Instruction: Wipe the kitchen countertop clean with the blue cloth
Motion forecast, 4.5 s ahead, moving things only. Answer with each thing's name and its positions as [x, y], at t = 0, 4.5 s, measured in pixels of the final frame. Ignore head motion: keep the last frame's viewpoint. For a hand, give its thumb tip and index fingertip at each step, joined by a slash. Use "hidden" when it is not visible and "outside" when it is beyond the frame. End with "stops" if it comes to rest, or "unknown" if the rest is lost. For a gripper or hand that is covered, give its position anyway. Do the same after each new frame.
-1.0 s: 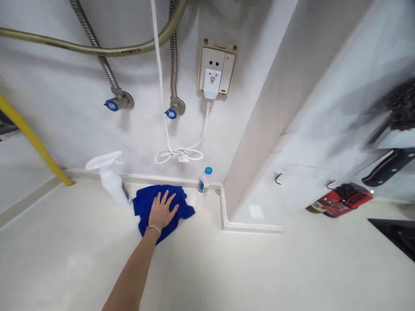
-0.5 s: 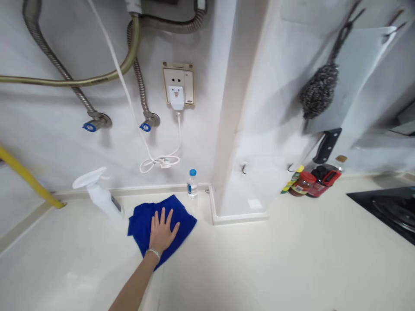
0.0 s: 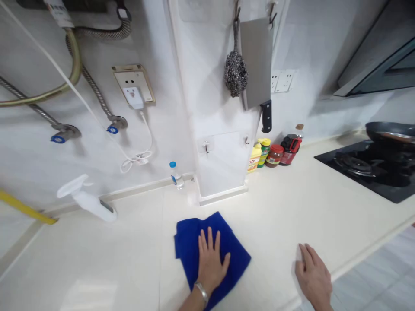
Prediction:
blue cloth: [210, 255] [190, 257]
left hand: [225, 252]/[219, 232] [206, 249]/[196, 232]

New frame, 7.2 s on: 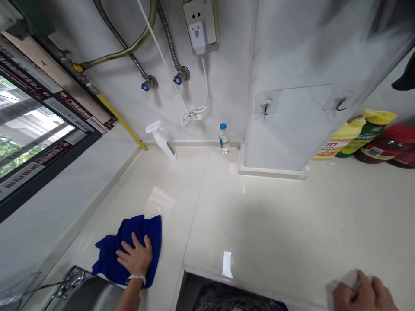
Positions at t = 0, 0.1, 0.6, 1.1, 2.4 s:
blue cloth: [128, 252] [138, 254] [178, 259] [248, 237] [193, 208]
left hand: [147, 236]/[133, 235] [154, 243]/[140, 239] [193, 248]/[179, 240] [268, 250]/[262, 226] [181, 209]/[186, 205]

